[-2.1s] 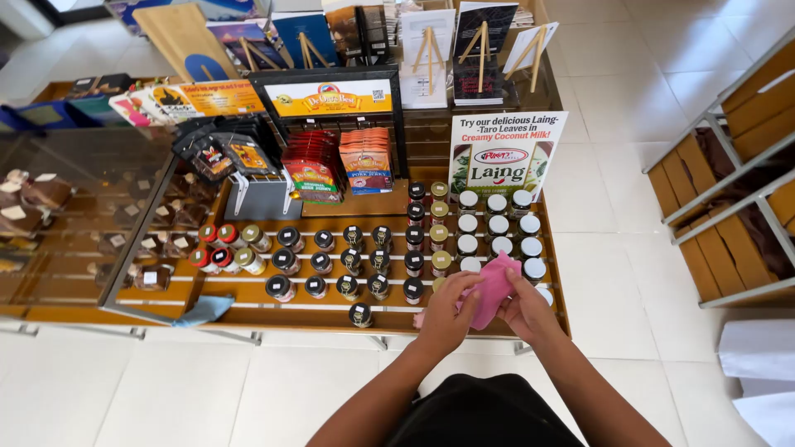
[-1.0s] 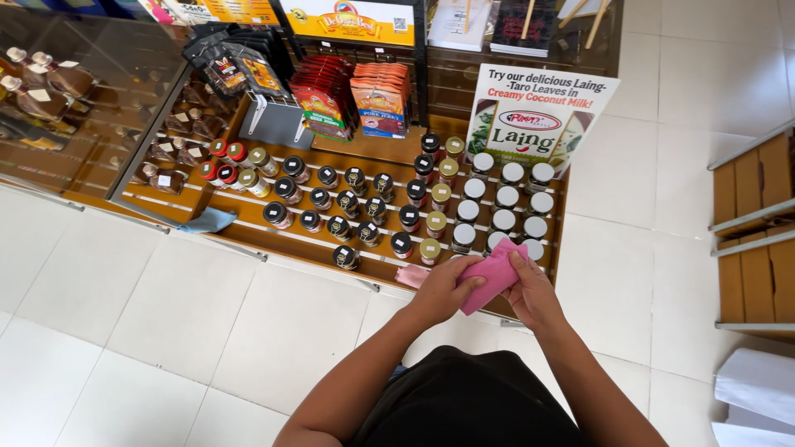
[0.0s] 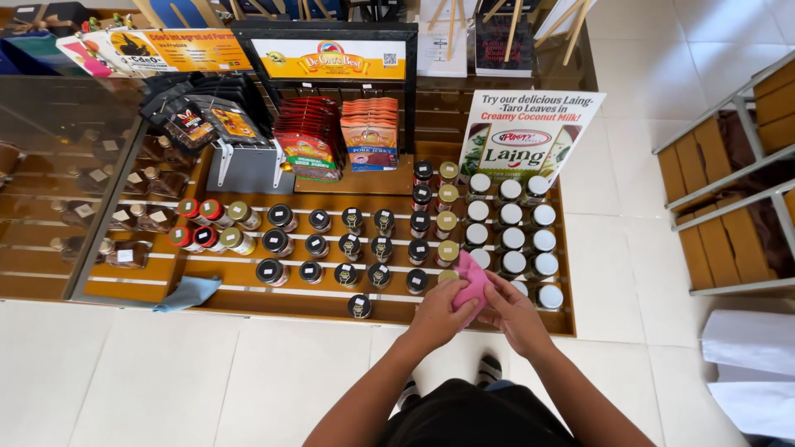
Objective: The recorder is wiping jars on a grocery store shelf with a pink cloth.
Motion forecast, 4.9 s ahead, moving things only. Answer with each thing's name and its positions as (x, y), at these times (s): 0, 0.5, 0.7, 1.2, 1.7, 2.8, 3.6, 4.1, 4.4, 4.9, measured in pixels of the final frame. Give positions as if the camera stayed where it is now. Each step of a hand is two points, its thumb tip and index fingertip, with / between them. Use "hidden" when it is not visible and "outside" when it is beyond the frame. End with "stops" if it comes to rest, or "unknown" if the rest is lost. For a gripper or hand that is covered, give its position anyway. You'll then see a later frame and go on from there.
bright pink cloth: (471, 287) (514, 256) (518, 224) (501, 188) (509, 137) (570, 133) (487, 160) (456, 253) (431, 281) (411, 330)
pale peach-pink cloth: (444, 310) (444, 310) (444, 310) (444, 310) (444, 310) (444, 310) (444, 310) (444, 310) (444, 310) (442, 338)
left hand: (476, 303)/(469, 283) (513, 268)/(501, 239) (514, 232)/(503, 217) (499, 194)/(493, 183) (494, 153)/(504, 140) (559, 149)/(568, 136) (478, 180)/(476, 164) (452, 256)/(456, 262) (429, 283)/(412, 272) (405, 334)/(399, 330)
right hand: (492, 284)/(482, 272) (520, 254)/(509, 252) (521, 232)/(511, 225) (508, 194)/(503, 188) (527, 151)/(529, 144) (574, 151)/(575, 149) (518, 202)/(518, 198) (465, 247)/(457, 253) (442, 281)/(439, 282) (450, 360)/(441, 348)

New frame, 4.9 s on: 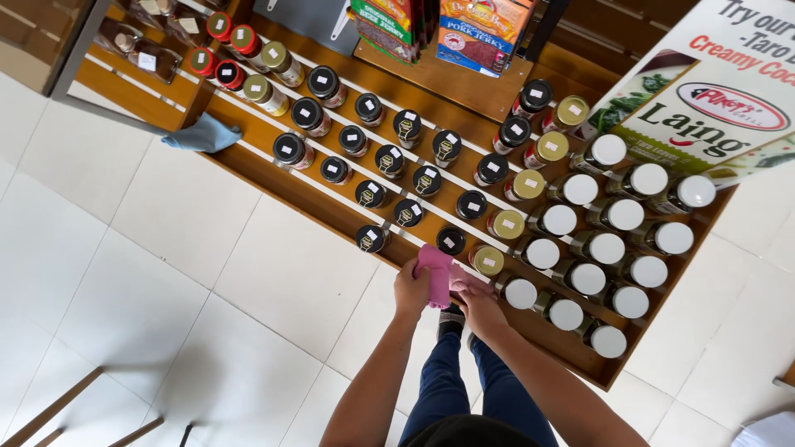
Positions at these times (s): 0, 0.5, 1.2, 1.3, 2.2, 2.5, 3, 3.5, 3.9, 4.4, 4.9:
bright pink cloth: (435, 273) (466, 258) (507, 267) (507, 267) (481, 269) (475, 269) (463, 251) (510, 301) (523, 320) (529, 374) (583, 438)
pale peach-pink cloth: (466, 281) (529, 259) (643, 230) (644, 227) (483, 245) (444, 248) (448, 267) (468, 270) (454, 259) stops
left hand: (427, 267)/(422, 257) (448, 259)/(440, 249) (613, 217)/(613, 206) (599, 208)/(601, 196) (483, 254)/(484, 233) (420, 255)/(431, 237) (424, 269)/(440, 254) (450, 266)/(467, 258) (483, 298)/(496, 289) (515, 335)/(519, 329) (578, 377)/(566, 362)
right hand: (462, 306)/(459, 289) (534, 271)/(546, 252) (652, 242)/(646, 216) (658, 240)/(651, 215) (489, 257)/(491, 249) (461, 276)/(465, 268) (470, 278)/(472, 264) (506, 319)/(508, 314) (516, 336)/(517, 325) (520, 396)/(522, 369) (560, 388)/(569, 340)

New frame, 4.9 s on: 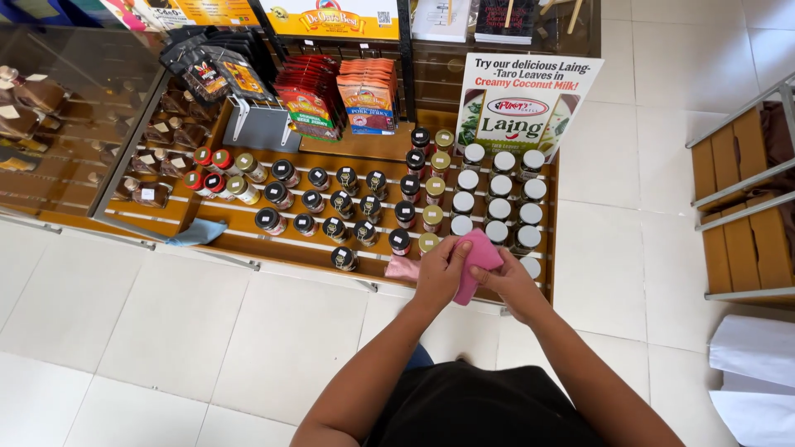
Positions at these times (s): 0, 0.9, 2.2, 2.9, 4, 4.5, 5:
bright pink cloth: (476, 263) (462, 192) (453, 175) (443, 162) (395, 173) (446, 159) (481, 187)
white-lidded glass jar: (473, 155) (473, 155) (476, 151) (464, 160) (454, 224) (470, 223) (488, 230)
left hand: (470, 244)/(468, 248) (450, 180)/(450, 183) (448, 181)/(447, 184) (436, 167)/(452, 171) (403, 194)/(402, 173) (441, 185)/(448, 159) (463, 224)/(481, 195)
right hand: (474, 269)/(475, 248) (471, 202)/(472, 202) (475, 161)/(476, 138) (452, 177)/(466, 137) (439, 236)/(451, 207) (454, 241)/(466, 210) (489, 214)/(481, 205)

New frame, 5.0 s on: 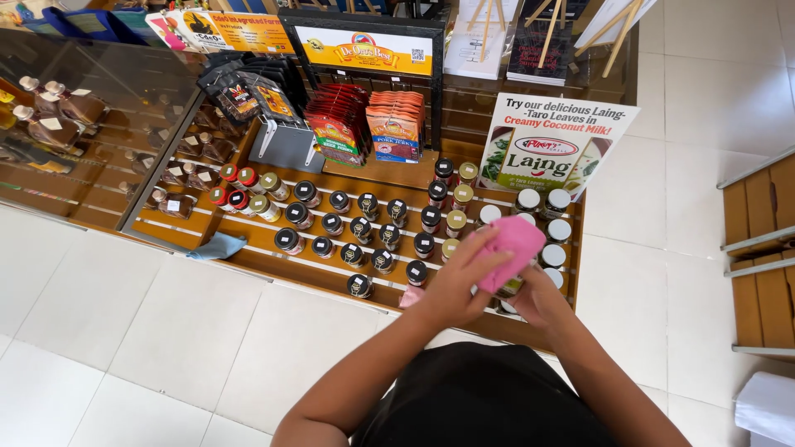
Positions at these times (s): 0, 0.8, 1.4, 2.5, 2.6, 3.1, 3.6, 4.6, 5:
bright pink cloth: (511, 251) (465, 252) (501, 230) (479, 242) (476, 231) (468, 261) (468, 255) (468, 246) (483, 229)
white-lidded glass jar: (509, 281) (500, 245) (531, 251) (527, 247) (526, 250) (500, 256) (465, 261) (486, 257) (521, 212)
left hand: (487, 280)/(508, 253) (467, 240)/(475, 227) (501, 254)/(498, 223) (472, 249)/(475, 236) (478, 250)/(475, 230) (472, 246)/(488, 238) (440, 256)/(454, 251) (451, 247)/(461, 252) (480, 211)/(480, 228)
right hand: (511, 264)/(503, 253) (485, 264)/(513, 218) (533, 244)/(517, 228) (557, 238)/(525, 226) (559, 237)/(523, 226) (523, 250)/(509, 235) (444, 275)/(480, 238) (472, 261)/(496, 240) (515, 219)/(534, 189)

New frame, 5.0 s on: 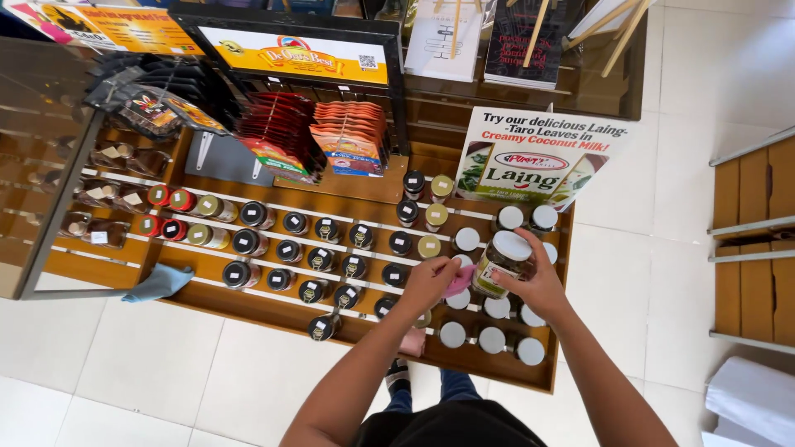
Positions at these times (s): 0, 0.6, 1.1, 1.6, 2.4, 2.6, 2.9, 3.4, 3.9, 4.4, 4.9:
bright pink cloth: (458, 278) (453, 246) (459, 242) (458, 248) (461, 253) (461, 259) (459, 262) (459, 267) (454, 271) (436, 281) (405, 264)
white-lidded glass jar: (503, 263) (490, 194) (475, 201) (470, 203) (475, 198) (471, 200) (470, 205) stops
white-lidded glass jar: (466, 240) (466, 240) (466, 240) (466, 240) (466, 240) (466, 240) (466, 240) (466, 240) (465, 237) (466, 237) (456, 267)
left hand: (454, 258)/(456, 273) (458, 217)/(458, 213) (458, 215)/(457, 206) (457, 221)/(455, 214) (456, 228)/(454, 221) (456, 233)/(454, 227) (453, 236)/(453, 232) (452, 241)/(453, 237) (444, 247)/(448, 245) (427, 268)/(435, 270) (401, 260)/(403, 250)
right hand: (495, 276)/(518, 230) (480, 209)/(492, 176) (469, 220)/(478, 191) (466, 222)/(473, 193) (485, 214)/(487, 190) (472, 219)/(474, 189) (470, 225)/(473, 196) (477, 238)/(483, 217) (461, 244)/(469, 223) (464, 251)/(472, 225) (465, 281)/(476, 249)

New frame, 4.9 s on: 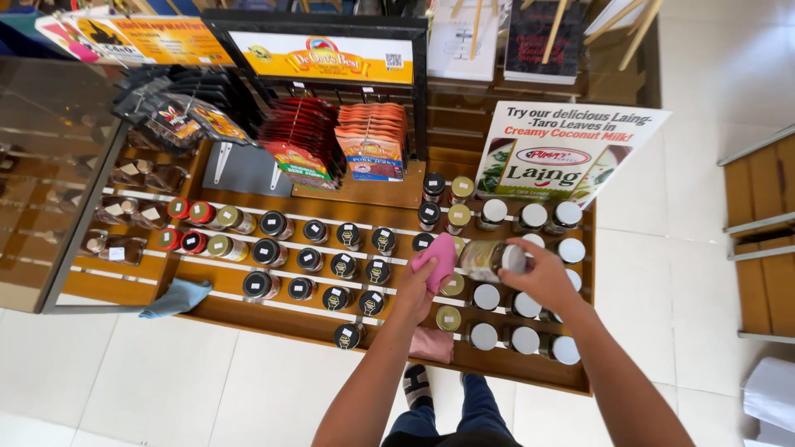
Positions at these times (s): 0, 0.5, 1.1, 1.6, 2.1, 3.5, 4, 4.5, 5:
bright pink cloth: (435, 261) (442, 285) (464, 362) (570, 356) (562, 332) (518, 301) (521, 307) (561, 336) (506, 319)
white-lidded glass jar: (492, 260) (464, 315) (503, 333) (562, 351) (587, 340) (593, 334) (573, 334) (581, 346) (555, 316)
left hand: (431, 257)/(431, 248) (438, 278)/(453, 272) (464, 393)/(461, 354) (556, 389)/(577, 372) (562, 362)/(563, 328) (510, 294)/(513, 271) (518, 305)/(527, 289) (573, 377)/(579, 347) (507, 295)/(534, 286)
right hand: (500, 274)/(508, 243) (436, 355)/(483, 286) (493, 337)/(485, 299) (599, 313)/(547, 289) (625, 314)/(569, 293) (643, 303)/(583, 285) (574, 327)/(582, 287) (617, 318)/(566, 293) (574, 318)/(569, 272)

